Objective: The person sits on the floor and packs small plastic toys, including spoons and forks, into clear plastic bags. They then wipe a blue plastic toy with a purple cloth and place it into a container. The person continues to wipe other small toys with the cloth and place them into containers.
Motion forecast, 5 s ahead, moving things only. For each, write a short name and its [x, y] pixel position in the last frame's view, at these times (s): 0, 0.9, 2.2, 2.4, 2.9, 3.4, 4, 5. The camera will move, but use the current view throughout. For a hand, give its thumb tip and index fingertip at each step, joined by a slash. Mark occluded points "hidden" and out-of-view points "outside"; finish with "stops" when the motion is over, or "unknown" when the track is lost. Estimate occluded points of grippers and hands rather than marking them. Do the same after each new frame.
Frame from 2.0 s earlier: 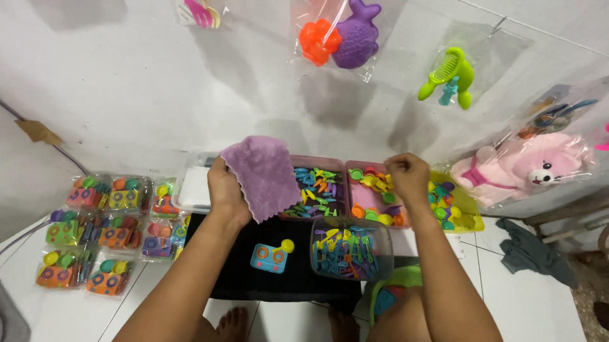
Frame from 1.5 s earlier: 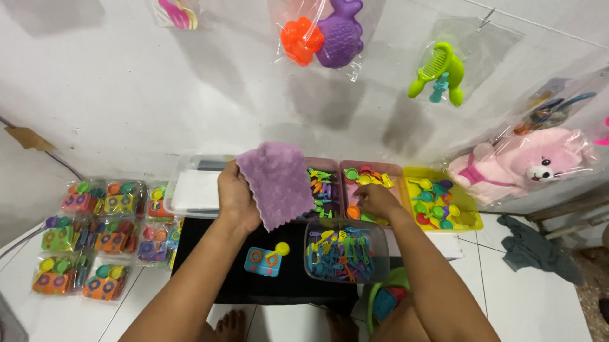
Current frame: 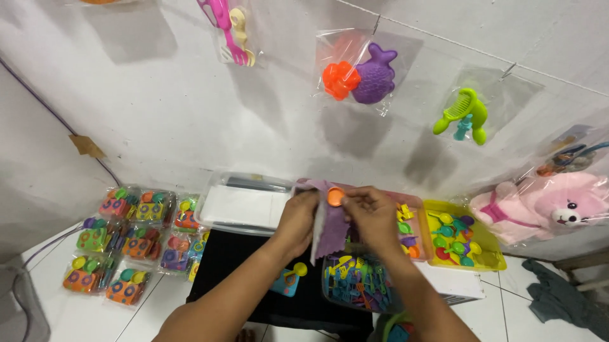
purple and grey cloth: [326, 220] [329, 236] [331, 225] [328, 230] [329, 223] [318, 225] [333, 217] [328, 229]
small orange toy pot: [335, 197] [339, 210] [343, 217] [341, 206] [339, 209] [343, 206] [335, 204] hidden
left hand: [321, 195]/[325, 194] [332, 214]/[334, 217] [336, 214]/[336, 207] [331, 210]/[331, 211] [333, 212]/[330, 202] [331, 203]/[327, 199] [319, 194]/[326, 198] [337, 206]/[333, 229]
right hand: [344, 200]/[348, 194] [339, 208]/[336, 198] [342, 206]/[338, 200] [334, 215]/[340, 200] [333, 217]/[335, 201] [334, 220]/[338, 195] [335, 212]/[336, 196] [336, 212]/[341, 207]

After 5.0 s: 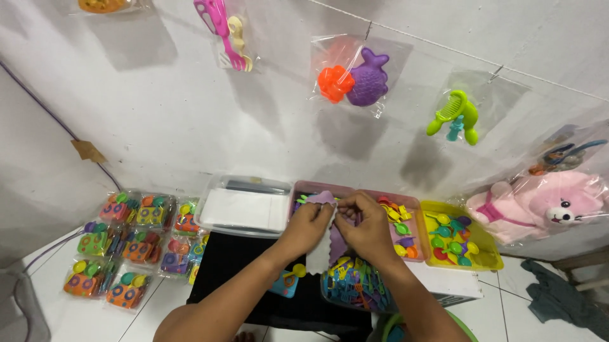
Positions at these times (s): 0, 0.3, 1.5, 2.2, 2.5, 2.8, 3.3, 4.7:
purple and grey cloth: [325, 231] [332, 227] [322, 220] [283, 187] [279, 185] [287, 186] [289, 197] [315, 195]
small orange toy pot: hidden hidden [320, 203] [289, 262] stops
left hand: [334, 208]/[331, 231] [334, 202]/[337, 211] [312, 193]/[322, 203] [255, 171]/[265, 170] [250, 169]/[260, 165] [253, 166]/[268, 166] [257, 169]/[276, 172] [288, 175]/[303, 179]
right hand: [333, 213]/[338, 208] [332, 212]/[338, 208] [334, 197]/[330, 193] [299, 253]/[300, 249] [378, 204]/[373, 202] [381, 208]/[379, 201] [320, 233]/[312, 223] [310, 217]/[301, 194]

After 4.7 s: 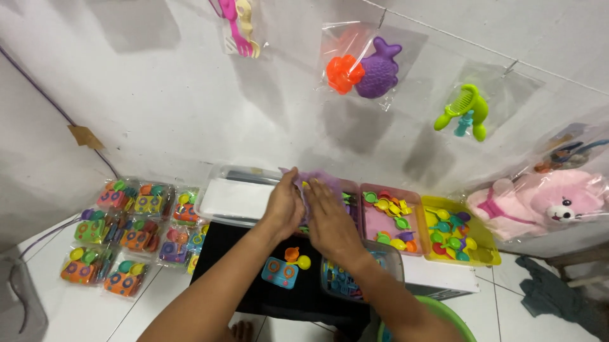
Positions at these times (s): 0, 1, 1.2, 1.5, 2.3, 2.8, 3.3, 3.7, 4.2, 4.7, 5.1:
purple and grey cloth: [319, 188] [317, 189] [320, 192] [316, 189] [314, 201] [322, 203] [326, 200] [330, 203] [330, 201] [326, 197] [323, 210]
small yellow toy cutlery: [305, 185] [321, 176] [323, 174] [330, 176] [318, 188] [319, 191] hidden hidden hidden [334, 188] [338, 198]
left hand: [292, 167]/[307, 171] [302, 178]/[310, 183] [314, 182]/[312, 189] [316, 186]/[312, 197] [307, 186]/[308, 179] [309, 187]/[311, 179] [328, 196]/[329, 188] [329, 198]/[330, 191] [327, 198]/[327, 188] [317, 198]/[317, 176] [322, 198]/[322, 187]
right hand: [314, 209]/[305, 186] [311, 230]/[320, 179] [312, 227]/[322, 177] [307, 232]/[318, 189] [346, 191]/[345, 196] [348, 189]/[345, 188] [334, 201]/[335, 193] [333, 199]/[336, 186] [337, 193]/[336, 190] [345, 199]/[355, 179] [334, 200]/[336, 193]

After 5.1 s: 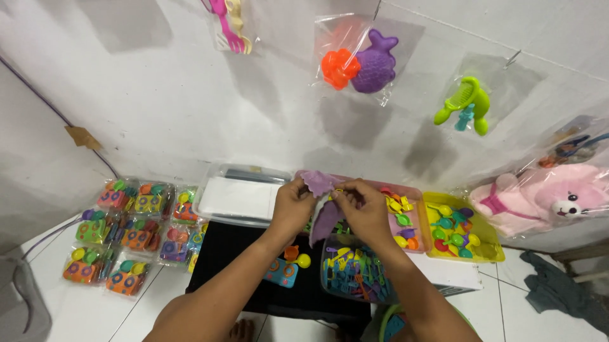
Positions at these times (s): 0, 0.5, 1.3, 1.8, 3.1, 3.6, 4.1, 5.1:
purple and grey cloth: [323, 204] [288, 178] [278, 169] [280, 173] [321, 190] [326, 195] [325, 190] [324, 185]
small yellow toy cutlery: [338, 192] [300, 236] [302, 244] stops
left hand: [321, 192]/[321, 181] [247, 160]/[268, 159] [251, 154]/[264, 152] [258, 158]/[269, 155] [326, 175]/[321, 188] [322, 178]/[317, 177] [325, 189]/[323, 191] [323, 190]/[325, 184]
right hand: [334, 194]/[335, 187] [309, 235]/[307, 230] [303, 211]/[303, 209] [330, 189]/[326, 186] [354, 174]/[352, 171] [347, 188]/[342, 178] [334, 185]/[336, 179] [334, 187]/[338, 184]

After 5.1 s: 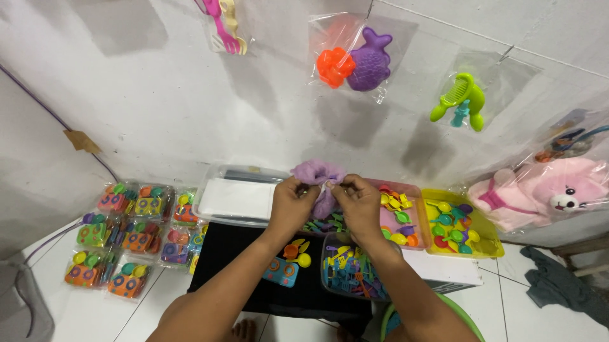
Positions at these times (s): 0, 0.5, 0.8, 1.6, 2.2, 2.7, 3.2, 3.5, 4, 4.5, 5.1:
purple and grey cloth: [321, 184] [322, 199] [322, 194] [324, 200] [316, 193] [295, 185] [277, 183] [319, 190] [355, 189] [416, 176] [417, 182]
small purple toy cutlery: hidden hidden hidden hidden hidden [330, 176] [290, 237] stops
left hand: [319, 190]/[321, 183] [325, 187]/[322, 178] [322, 186]/[322, 182] [323, 184]/[323, 183] [312, 185]/[311, 178] [286, 172]/[287, 169] [268, 166]/[270, 164] [316, 202]/[322, 186] [351, 210]/[359, 194] [347, 257]/[353, 254] [337, 270]/[343, 260]
right hand: [331, 185]/[335, 183] [334, 182]/[328, 185] [333, 186]/[335, 178] [335, 179]/[336, 187] [339, 180]/[343, 164] [343, 183]/[342, 180] [303, 220]/[304, 224] [337, 181]/[313, 188] [390, 181]/[376, 175] [453, 170]/[431, 160] [452, 173]/[428, 164]

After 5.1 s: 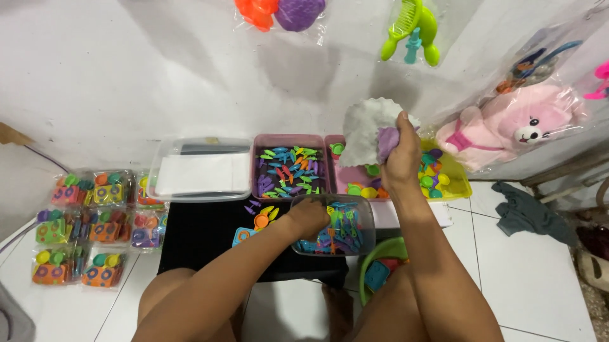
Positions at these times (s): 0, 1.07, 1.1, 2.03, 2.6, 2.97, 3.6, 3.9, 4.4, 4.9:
yellow toy utensil set: hidden hidden hidden hidden hidden [329, 212] [329, 212] [332, 216] [328, 215] [323, 191]
left hand: [312, 234]/[317, 224] [324, 195]/[324, 198] [326, 201]/[326, 204] [310, 218]/[312, 217] [310, 225]/[312, 219] [319, 217]/[318, 214] [311, 226]/[314, 224] [311, 226]/[313, 223] [320, 231]/[315, 227] [317, 176]/[318, 180]
right hand: [407, 117]/[383, 110] [403, 121]/[390, 113] [403, 122]/[390, 113] [401, 121]/[384, 116] [395, 113]/[386, 129] [399, 121]/[383, 117] [395, 117]/[382, 124] [394, 113]/[383, 131] [393, 109]/[385, 140] [390, 116]/[391, 140]

